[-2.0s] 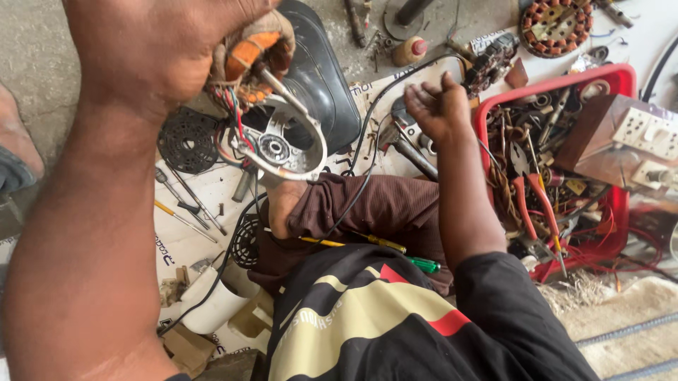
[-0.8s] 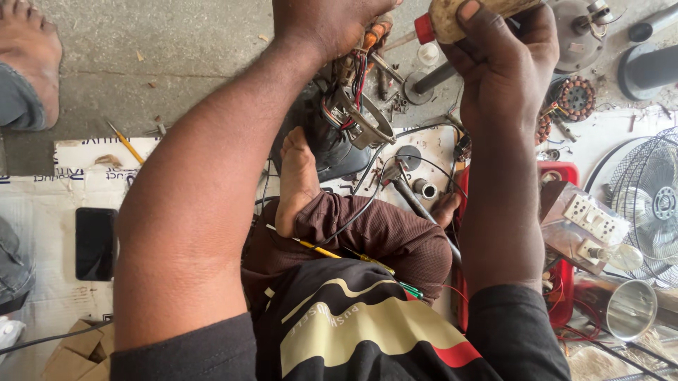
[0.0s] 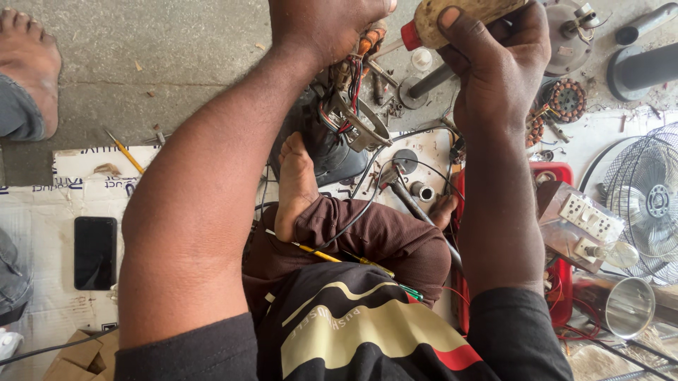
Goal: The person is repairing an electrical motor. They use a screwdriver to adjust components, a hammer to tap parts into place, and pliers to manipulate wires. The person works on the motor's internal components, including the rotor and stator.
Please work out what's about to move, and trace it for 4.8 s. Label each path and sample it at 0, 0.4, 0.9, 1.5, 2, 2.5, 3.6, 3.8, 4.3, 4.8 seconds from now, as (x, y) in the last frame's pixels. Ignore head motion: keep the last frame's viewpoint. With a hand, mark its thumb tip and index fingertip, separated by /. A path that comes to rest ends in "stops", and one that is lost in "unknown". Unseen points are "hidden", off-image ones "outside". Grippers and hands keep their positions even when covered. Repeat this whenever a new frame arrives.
electric fan motor with shaft: (355, 42) (358, 38) (354, 40) (350, 37) (347, 30) (345, 21) stops
round metal motor end cover: (357, 121) (357, 121) (357, 121) (357, 121) (357, 121) (364, 120) (385, 126) stops
oil bottle with red cap: (456, 16) (477, 11) (490, 16) (507, 35) (433, 118) (411, 139) (469, 102) stops
left hand: (388, 0)/(358, 7) (387, 2)/outside outside outside outside (379, 111)/(355, 87) (362, 129)/(360, 104) stops
right hand: (459, 17)/outside (465, 26)/(495, 4) (475, 34)/(506, 8) (501, 48)/(507, 37) (449, 122)/(426, 113) (434, 141)/(396, 128) (457, 112)/(476, 95) (456, 112)/(477, 93) (456, 111)/(481, 87) (457, 109)/(479, 88)

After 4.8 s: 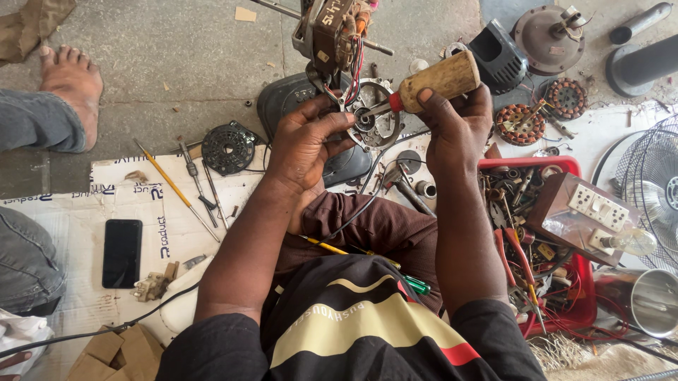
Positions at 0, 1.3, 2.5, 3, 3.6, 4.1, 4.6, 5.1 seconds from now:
electric fan motor with shaft: (334, 30) (334, 30) (334, 30) (330, 40) (326, 39) (323, 47) (321, 42) (318, 40)
round metal motor end cover: (371, 114) (371, 121) (386, 105) (400, 67) (374, 61) (365, 68) (356, 62) (354, 65)
oil bottle with red cap: (438, 81) (416, 117) hidden hidden hidden hidden hidden hidden
left hand: (345, 117)/(345, 98) (344, 110)/(336, 91) (363, 102)/(328, 80) (361, 3)/(348, 4) (361, 2)/(352, 8) outside/(348, 8) outside/(330, 35) outside/(352, 29)
right hand: (430, 93)/(451, 75) (428, 110)/(409, 120) (374, 127)/(425, 77) (394, 74)/(424, 36) (399, 32)/(378, 40) (388, 38)/(366, 52) (380, 33)/(362, 42) (387, 28)/(349, 62)

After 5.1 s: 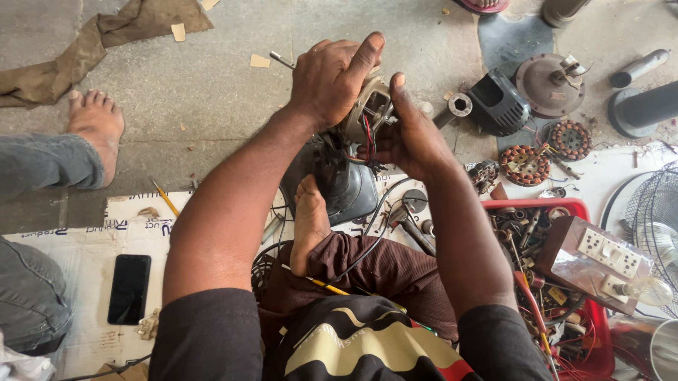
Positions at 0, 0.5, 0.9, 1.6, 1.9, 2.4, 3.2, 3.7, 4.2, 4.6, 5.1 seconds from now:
left hand: (375, 42)/(371, 79) (374, 34)/(372, 72) (377, 35)/(375, 72) (382, 40)/(377, 80) (385, 42)/(374, 82) (382, 40)/(378, 76) (381, 36)/(378, 77) (380, 40)/(379, 81) (383, 44)/(372, 87) (381, 47)/(355, 98) (385, 49)/(357, 100)
right hand: (403, 79)/(366, 106) (360, 137)/(404, 88) (359, 136)/(393, 83) (373, 133)/(380, 129) (389, 116)/(402, 131) (397, 150)/(416, 92) (372, 151)/(403, 95) (371, 149)/(400, 98) (373, 153)/(397, 97) (374, 151)/(401, 97) (374, 150)/(403, 99)

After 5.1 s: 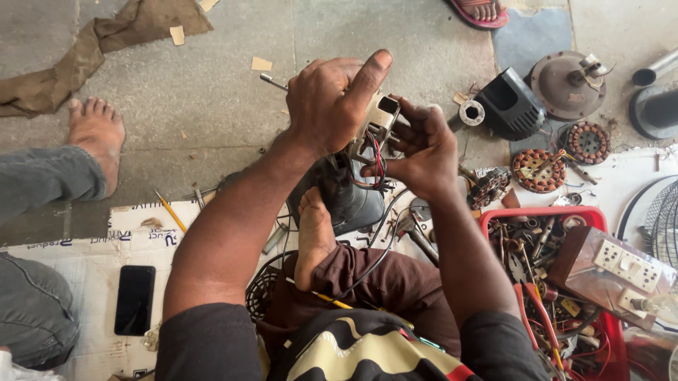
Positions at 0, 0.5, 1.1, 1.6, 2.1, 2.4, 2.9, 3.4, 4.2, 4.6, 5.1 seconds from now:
round metal motor end cover: (375, 124) (371, 121) (370, 128) (359, 137) (354, 144) (355, 139) (355, 139) (353, 138) (369, 125) (363, 128) (357, 136)
left hand: (379, 61)/(352, 111) (372, 57)/(358, 102) (360, 75)/(348, 32) (353, 183)/(328, 71) (366, 176)/(330, 88) (367, 172)/(331, 84) (365, 172)/(334, 85) (362, 170)/(334, 85) (384, 156)/(330, 86) (378, 145)/(323, 82) (362, 157)/(333, 87)
right hand: (371, 161)/(401, 108) (360, 158)/(400, 106) (347, 171)/(403, 118) (411, 147)/(401, 128) (394, 110)/(355, 79) (397, 89)/(353, 80) (405, 87)/(356, 80) (403, 90)/(356, 77) (393, 108)/(380, 102) (368, 109)/(373, 94) (411, 93)/(359, 72)

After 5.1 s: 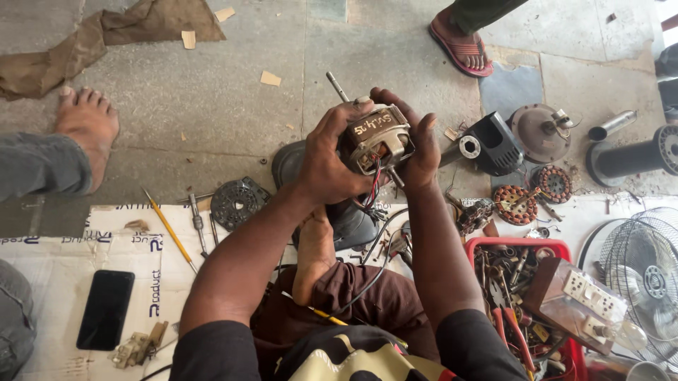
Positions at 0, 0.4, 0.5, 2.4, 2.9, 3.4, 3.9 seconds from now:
electric fan motor with shaft: (374, 127) (369, 126) (369, 126) hidden (377, 103) (376, 100) (374, 97)
round metal motor end cover: (383, 151) (379, 150) (380, 150) hidden (388, 113) stops
red-handled pliers: (505, 321) (505, 321) (505, 321) (502, 293) (512, 293) (485, 192) (496, 149)
right hand: (441, 116)/(385, 93) (432, 91)/(369, 95) (432, 92)/(369, 93) (502, 311)/(510, 308) (520, 316)/(522, 317) (458, 241)/(496, 202) (428, 192)/(477, 150)

